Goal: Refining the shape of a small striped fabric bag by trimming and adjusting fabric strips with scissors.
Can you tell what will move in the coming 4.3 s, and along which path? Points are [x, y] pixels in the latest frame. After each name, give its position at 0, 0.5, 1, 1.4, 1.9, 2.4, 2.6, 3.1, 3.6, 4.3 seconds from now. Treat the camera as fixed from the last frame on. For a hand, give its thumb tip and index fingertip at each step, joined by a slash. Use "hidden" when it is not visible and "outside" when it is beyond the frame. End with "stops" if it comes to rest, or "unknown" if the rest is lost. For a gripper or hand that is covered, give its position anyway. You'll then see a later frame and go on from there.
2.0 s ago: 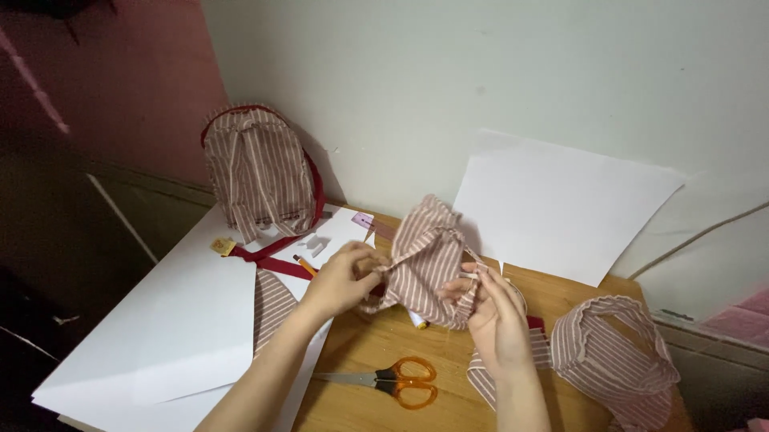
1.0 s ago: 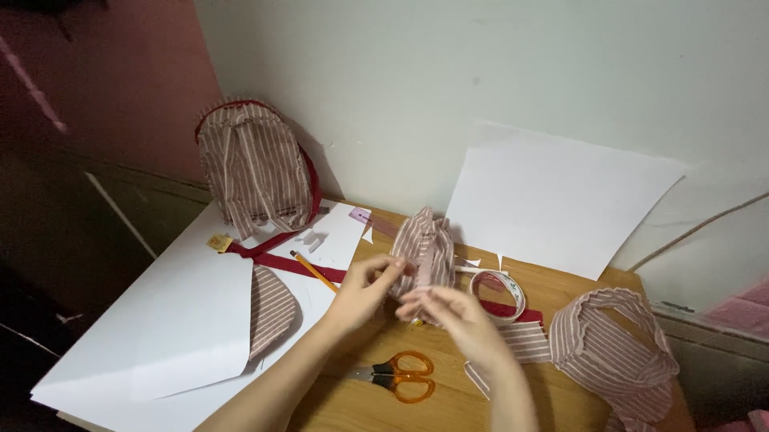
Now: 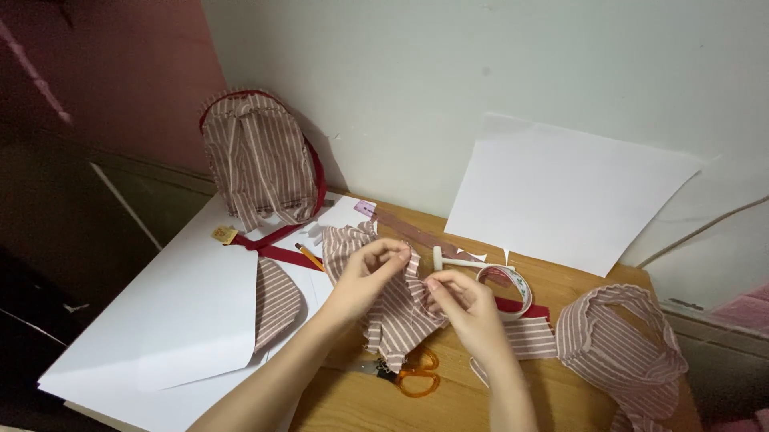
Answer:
small striped fabric bag panel with straps: [392, 300] [393, 298] [393, 299] [394, 300] [386, 303] [378, 307] [385, 304] [388, 303] [391, 302] [383, 306]
left hand: [408, 257]/[414, 259] [393, 244]/[401, 248] [390, 238]/[398, 237] [382, 232]/[389, 233] [379, 230]/[386, 231] [380, 230]/[387, 233] [377, 232]/[386, 230] [370, 228]/[374, 231] [366, 226]/[375, 227] [368, 227]/[377, 206]
right hand: [431, 292]/[423, 285] [439, 283]/[431, 282] [422, 300]/[419, 288] [456, 277]/[453, 271] [415, 302]/[414, 292] [390, 314]/[388, 301] [415, 298]/[415, 293] [507, 271]/[507, 265] [480, 297]/[477, 289] [409, 310]/[412, 287]

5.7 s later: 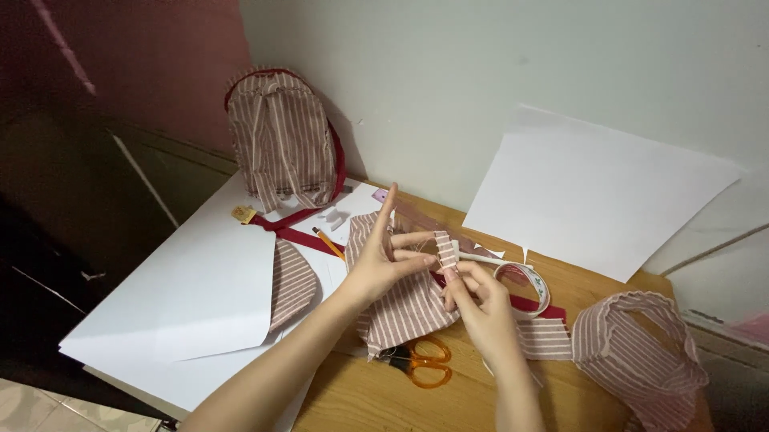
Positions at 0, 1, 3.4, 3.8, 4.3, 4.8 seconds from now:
small striped fabric bag panel with straps: [402, 298] [397, 283] [387, 295] [394, 301] [398, 308] [400, 303]
orange-handled scissors: [401, 359] [401, 359] [543, 387] [485, 267] [473, 273] [500, 267]
left hand: [429, 263]/[390, 188] [380, 240]/[383, 194] [412, 246]/[423, 197] [419, 275]/[439, 214] [425, 301]/[460, 241] [422, 299]/[457, 232]
right hand: [447, 277]/[439, 275] [445, 287]/[439, 290] [561, 391]/[522, 353] [466, 287]/[480, 263] [439, 293]/[462, 268] [466, 281]/[493, 259]

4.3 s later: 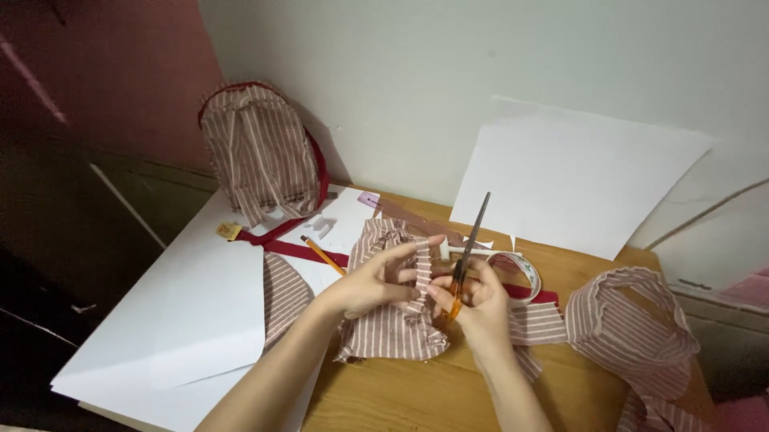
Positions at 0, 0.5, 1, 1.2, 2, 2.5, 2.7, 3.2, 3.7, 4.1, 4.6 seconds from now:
orange-handled scissors: [461, 268] [487, 259] [504, 252] [490, 257] [465, 276] [472, 275] [472, 275] [463, 277] [455, 282] [479, 274] [458, 284]
left hand: [415, 301]/[444, 238] [412, 299]/[440, 229] [408, 301]/[433, 225] [406, 303]/[430, 221] [417, 332]/[445, 249] [437, 278]/[432, 252] [435, 280]/[432, 244] [417, 252]/[414, 215] [402, 244]/[408, 207] [412, 269]/[420, 213] [404, 270]/[403, 201]
right hand: [430, 290]/[450, 264] [454, 276]/[479, 251] [490, 263]/[490, 244] [473, 268]/[456, 257] [424, 291]/[449, 275] [426, 287]/[453, 276] [428, 286]/[454, 276] [420, 293]/[448, 279] [426, 292]/[430, 289] [451, 277]/[451, 270] [452, 294]/[429, 292]

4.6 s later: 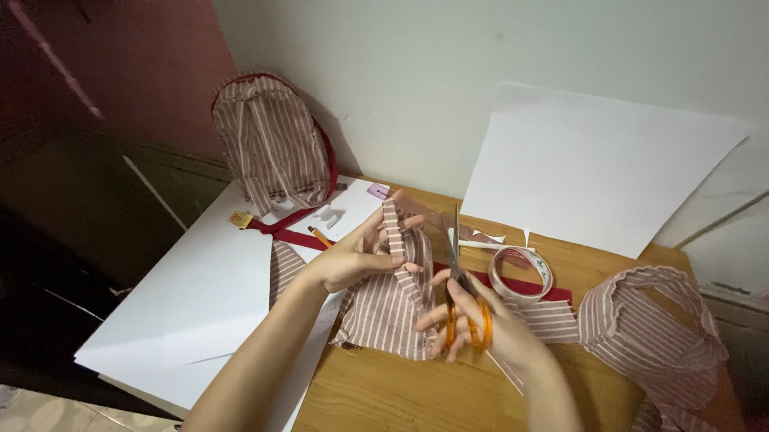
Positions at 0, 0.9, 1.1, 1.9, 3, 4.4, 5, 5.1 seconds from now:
orange-handled scissors: [458, 277] [434, 301] [438, 302] [430, 304] stops
left hand: [400, 261]/[404, 191] [403, 267]/[404, 196] [403, 268]/[406, 198] [409, 280]/[414, 206] [414, 282]/[417, 209] [411, 279]/[417, 210] [408, 282]/[415, 209] [409, 283]/[421, 218]
right hand: [449, 287]/[428, 284] [431, 316]/[414, 313] [436, 313]/[421, 319] [427, 321]/[418, 292] [430, 320]/[419, 287] [424, 327]/[409, 292] [435, 316]/[413, 292] [433, 318]/[412, 292]

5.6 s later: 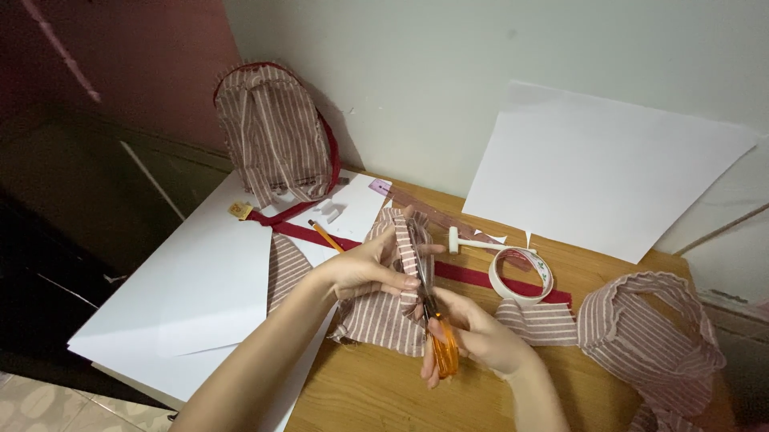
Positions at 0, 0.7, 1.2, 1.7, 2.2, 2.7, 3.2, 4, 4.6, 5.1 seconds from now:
orange-handled scissors: [429, 306] [429, 309] [428, 309] [446, 288] [489, 268] [477, 271] [484, 271] [491, 268] [501, 266] [473, 270]
left hand: [412, 283]/[426, 216] [410, 284]/[424, 213] [410, 283]/[425, 213] [409, 286]/[417, 213] [416, 314]/[422, 202] [425, 332]/[430, 218] [432, 334]/[434, 225] [427, 280]/[438, 274] [415, 244]/[423, 258] [414, 227]/[428, 237]
right hand: [428, 324]/[405, 294] [426, 328]/[404, 296] [422, 331]/[402, 296] [464, 298]/[424, 304] [438, 283]/[466, 262] [432, 285]/[465, 267] [439, 280]/[474, 264] [443, 279]/[476, 262] [449, 275]/[488, 259] [429, 294]/[460, 267]

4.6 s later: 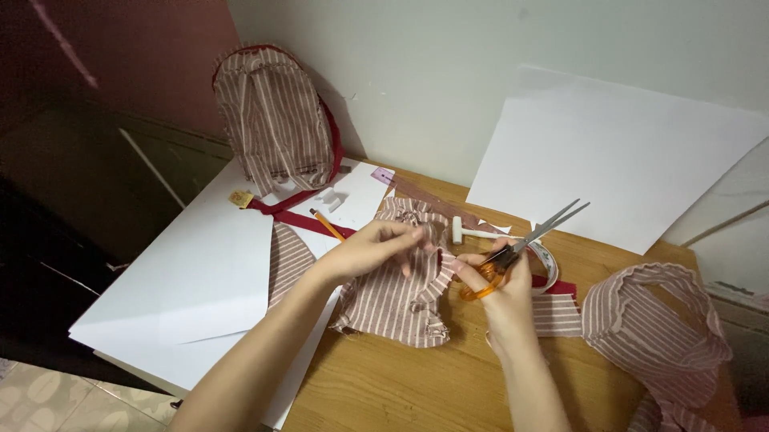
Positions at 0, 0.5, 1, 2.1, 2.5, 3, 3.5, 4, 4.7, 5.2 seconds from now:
orange-handled scissors: [506, 256] [477, 260] [488, 259] [489, 259] [485, 261] [471, 267] [475, 259] [475, 260] [493, 258] [492, 258]
left hand: [418, 234]/[427, 248] [418, 216]/[432, 226] [407, 256]/[424, 220] [406, 259]/[427, 239] [408, 235]/[406, 255] [418, 248]/[424, 226] [419, 250]/[430, 228] [429, 259]/[431, 235] [409, 224]/[405, 207] [421, 232]/[436, 234]
right hand: [453, 265]/[493, 249] [433, 284]/[464, 257] [443, 277]/[473, 256] [447, 275]/[473, 255] [443, 279]/[469, 259] [431, 287]/[454, 263] [430, 267]/[469, 252] [433, 269]/[470, 253] [442, 262]/[484, 250] [448, 261]/[484, 250]

